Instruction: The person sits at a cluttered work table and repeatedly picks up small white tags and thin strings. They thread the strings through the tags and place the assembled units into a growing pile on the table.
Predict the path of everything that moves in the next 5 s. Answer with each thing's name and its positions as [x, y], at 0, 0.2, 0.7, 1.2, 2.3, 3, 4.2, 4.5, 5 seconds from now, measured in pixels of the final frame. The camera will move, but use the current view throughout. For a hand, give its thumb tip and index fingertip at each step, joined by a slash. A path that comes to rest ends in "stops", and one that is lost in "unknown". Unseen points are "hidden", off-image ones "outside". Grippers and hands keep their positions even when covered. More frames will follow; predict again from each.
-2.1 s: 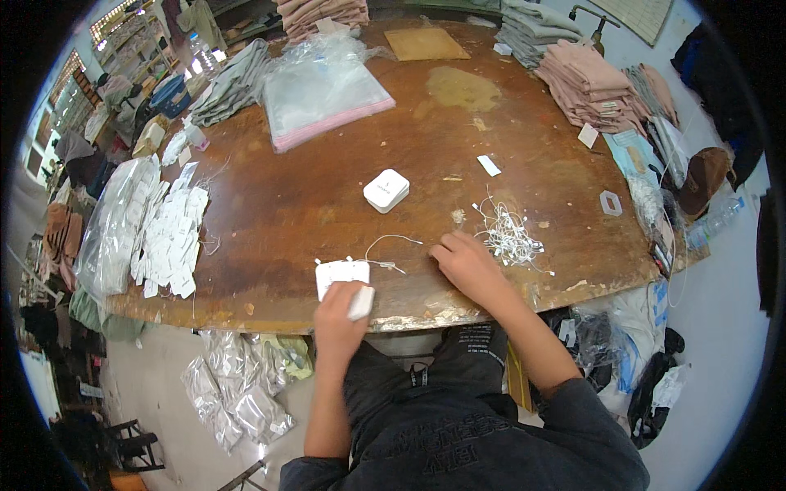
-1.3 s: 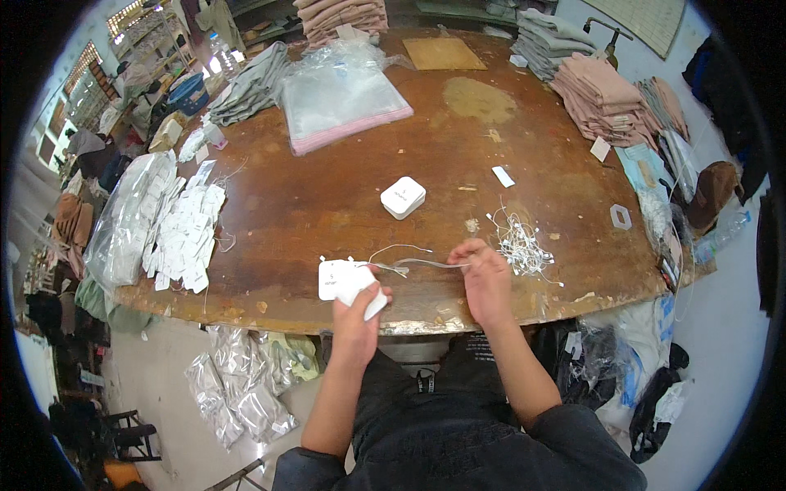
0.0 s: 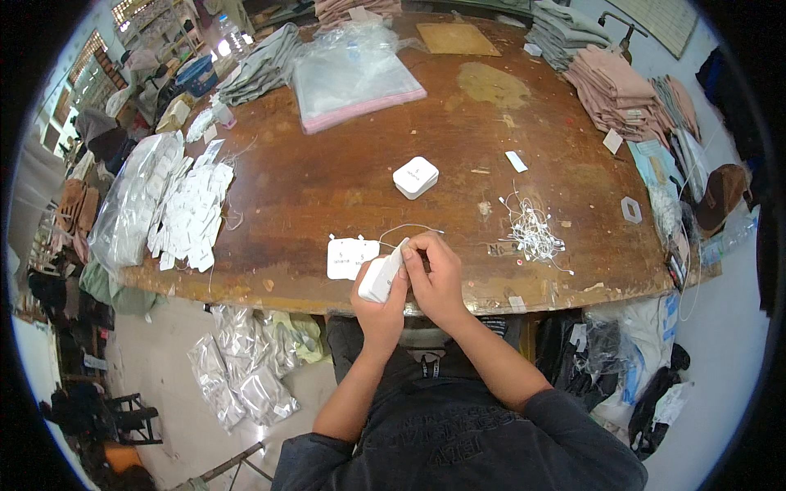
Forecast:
stack of white tags: [381, 276] [398, 277] [334, 266] [382, 290] [369, 278] [398, 287] [382, 270] [379, 274] [399, 279]
white tag: hidden [402, 251] [369, 261] [369, 261] hidden hidden hidden hidden hidden
thin white string: [407, 247] [409, 249] [397, 225] [397, 225] [397, 225] [397, 225] hidden hidden hidden
left hand: [401, 269]/[393, 260] [405, 271]/[400, 258] [360, 260]/[348, 250] [397, 284]/[395, 269] [385, 270]/[375, 256] [396, 282]/[400, 265] [395, 264]/[380, 252] [398, 267]/[389, 255] [402, 275]/[404, 261]
right hand: [408, 250]/[408, 250] [409, 250]/[410, 253] [489, 194]/[495, 195] [426, 258]/[419, 247] [399, 259]/[399, 260] [399, 254]/[401, 261] [427, 251]/[430, 246] [406, 256]/[410, 257] [413, 260]/[411, 266]

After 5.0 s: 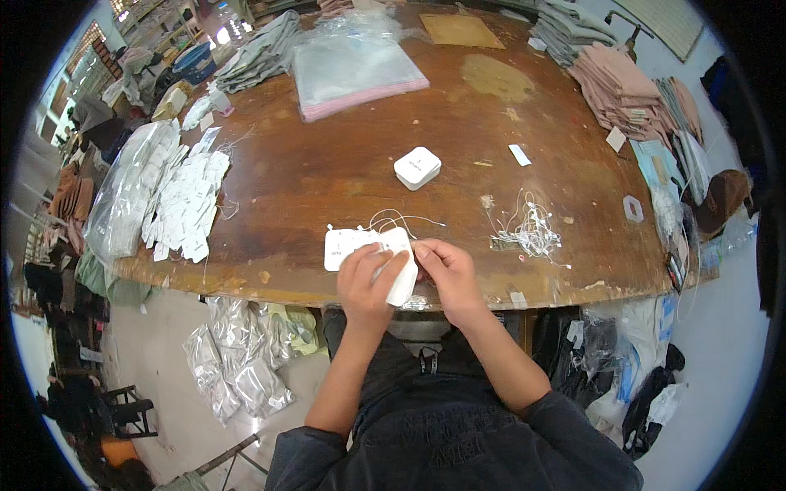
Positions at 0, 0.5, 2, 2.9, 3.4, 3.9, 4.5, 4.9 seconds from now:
stack of white tags: [399, 273] [304, 252] [375, 279] hidden hidden [382, 269] [371, 262] [380, 262]
white tag: [397, 245] [365, 250] [365, 250] hidden hidden hidden hidden hidden
thin white string: hidden hidden hidden hidden hidden hidden [412, 258] [423, 240]
left hand: [402, 268]/[405, 254] [323, 243]/[317, 235] [392, 265]/[385, 253] unknown
right hand: [414, 253]/[411, 259] [488, 214]/[491, 209] [400, 248]/[402, 248] [478, 210]/[480, 208] [487, 244]/[487, 232] [498, 224]/[499, 215] [424, 274]/[427, 270] [433, 240]/[435, 239]

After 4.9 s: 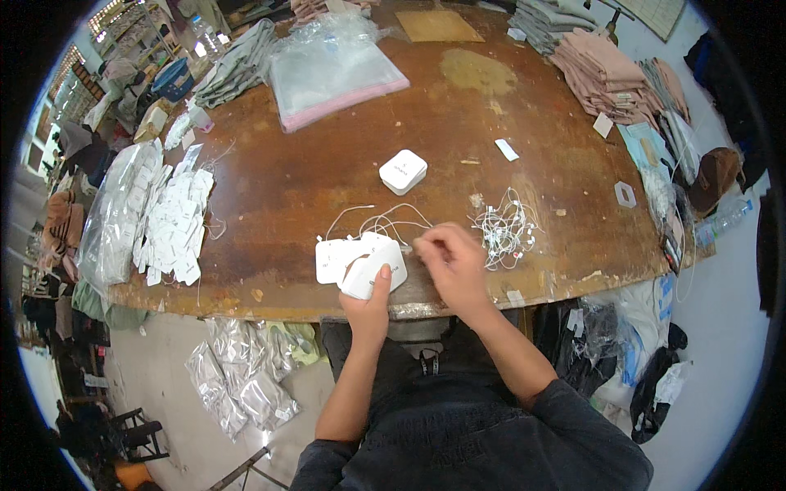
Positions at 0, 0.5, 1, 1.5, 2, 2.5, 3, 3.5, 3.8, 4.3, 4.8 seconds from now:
stack of white tags: [372, 271] [373, 270] [370, 274] [402, 306] [333, 288] [376, 274] [380, 266] [376, 277] [397, 290] [353, 271] [376, 267]
white tag: hidden hidden hidden [408, 273] [377, 248] [377, 248] hidden hidden hidden hidden hidden
thin white string: [414, 247] [419, 243] [395, 248] [436, 244] [405, 219] [405, 219] hidden hidden hidden hidden hidden
thin white string: hidden hidden hidden hidden hidden [484, 201] [413, 253] [400, 249] [406, 253] [427, 205] [404, 221]
left hand: [385, 268]/[366, 250] [383, 264]/[370, 253] [389, 268]/[381, 259] [402, 286]/[398, 277] [339, 275]/[335, 262] [378, 268]/[362, 248] [393, 263]/[376, 246] [395, 267]/[386, 256] [405, 273]/[400, 259] [376, 262]/[363, 250] [366, 257]/[356, 237]
right hand: [424, 246]/[426, 245] [423, 231]/[423, 235] [395, 253]/[400, 253] [452, 222]/[455, 228] [448, 241]/[440, 236] [497, 206]/[504, 196] [419, 252]/[421, 248] [404, 253]/[407, 255] [408, 255]/[406, 255] [447, 174]/[455, 179] [396, 272]/[396, 253]

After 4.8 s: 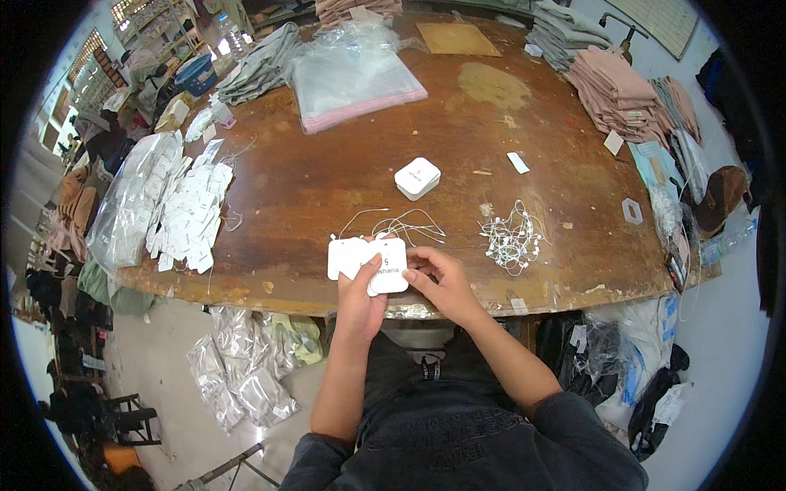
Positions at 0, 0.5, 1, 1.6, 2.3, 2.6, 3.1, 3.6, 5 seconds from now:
stack of white tags: [386, 268] [322, 249] [373, 282] [382, 279] [388, 288] [400, 292] [343, 267] [360, 289] [389, 277]
white tag: [389, 265] [357, 274] [357, 274] [357, 274] [357, 274] [357, 274] hidden hidden hidden
white tag: hidden hidden hidden hidden [411, 260] [414, 255] [390, 246] stops
thin white string: hidden [416, 271] [447, 248] [411, 258] [411, 257] [412, 252] [432, 229] hidden hidden
left hand: [377, 257]/[369, 237] [342, 249]/[332, 237] [377, 272]/[379, 265] [396, 275]/[389, 265] [405, 281]/[397, 273] [409, 280]/[406, 267] [361, 262]/[354, 252] [361, 277]/[365, 264] [399, 272]/[388, 256]
right hand: [404, 273]/[406, 255] [426, 277]/[421, 264] [457, 258]/[453, 252] [412, 267]/[414, 265] [415, 261]/[415, 263] [416, 258]/[416, 261] [479, 224]/[489, 223] [477, 229]/[482, 222] [482, 213]/[497, 204]

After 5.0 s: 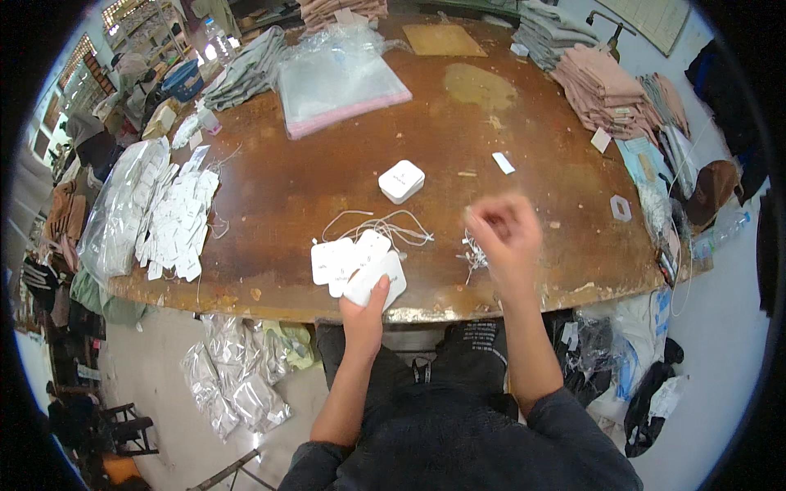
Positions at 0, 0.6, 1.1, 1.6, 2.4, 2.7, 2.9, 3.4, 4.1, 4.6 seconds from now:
stack of white tags: [375, 281] [367, 280] [390, 289] [304, 263] [377, 280] [366, 279] [367, 280] [405, 298] [339, 268] [326, 280]
white tag: hidden hidden [391, 266] [376, 248] [376, 248] [376, 248] [376, 248] [376, 248] hidden hidden
white tag: hidden hidden hidden hidden hidden hidden hidden [397, 261] [379, 256] [379, 256]
left hand: [384, 276]/[373, 260] [385, 273]/[374, 260] [393, 281]/[391, 268] [319, 254]/[315, 247] [386, 276]/[369, 255] [373, 271]/[364, 258] [381, 272]/[374, 263] [402, 287]/[400, 274] [365, 268]/[355, 253] [327, 270]/[329, 255]
right hand: [465, 215]/[481, 206] [394, 263]/[403, 259] [402, 257]/[410, 250] [468, 275]/[466, 264] [481, 224]/[482, 223] [400, 266]/[403, 263] [395, 264]/[397, 262] [403, 267]/[403, 270] [430, 198]/[434, 193] [481, 244]/[481, 230]

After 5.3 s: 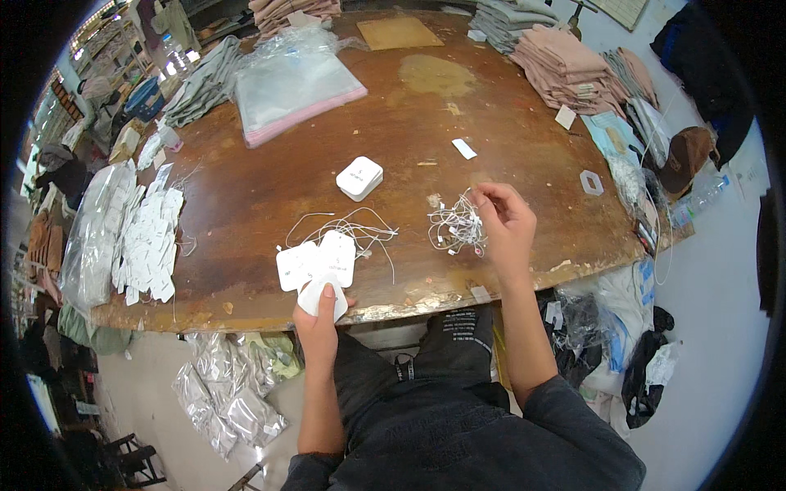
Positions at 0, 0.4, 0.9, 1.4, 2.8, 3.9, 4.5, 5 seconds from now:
stack of white tags: [323, 297] [338, 288] [344, 283] [359, 290] [322, 282] [370, 308] [293, 274] [397, 295]
white tag: hidden hidden hidden hidden hidden [365, 273] [335, 264] [335, 264]
left hand: [326, 285]/[334, 281] [341, 279]/[344, 267] [360, 276]/[350, 263] [360, 281]/[359, 270] [327, 270]/[318, 254] [368, 295]/[367, 289] [301, 269]/[301, 262] [408, 298]/[412, 286]
right hand: [479, 194]/[475, 186] [476, 172]/[477, 159] [369, 264]/[377, 262] [372, 261]/[380, 237] [442, 195]/[454, 176] [380, 229]/[385, 222] [470, 211]/[461, 206] [403, 258]/[392, 243]

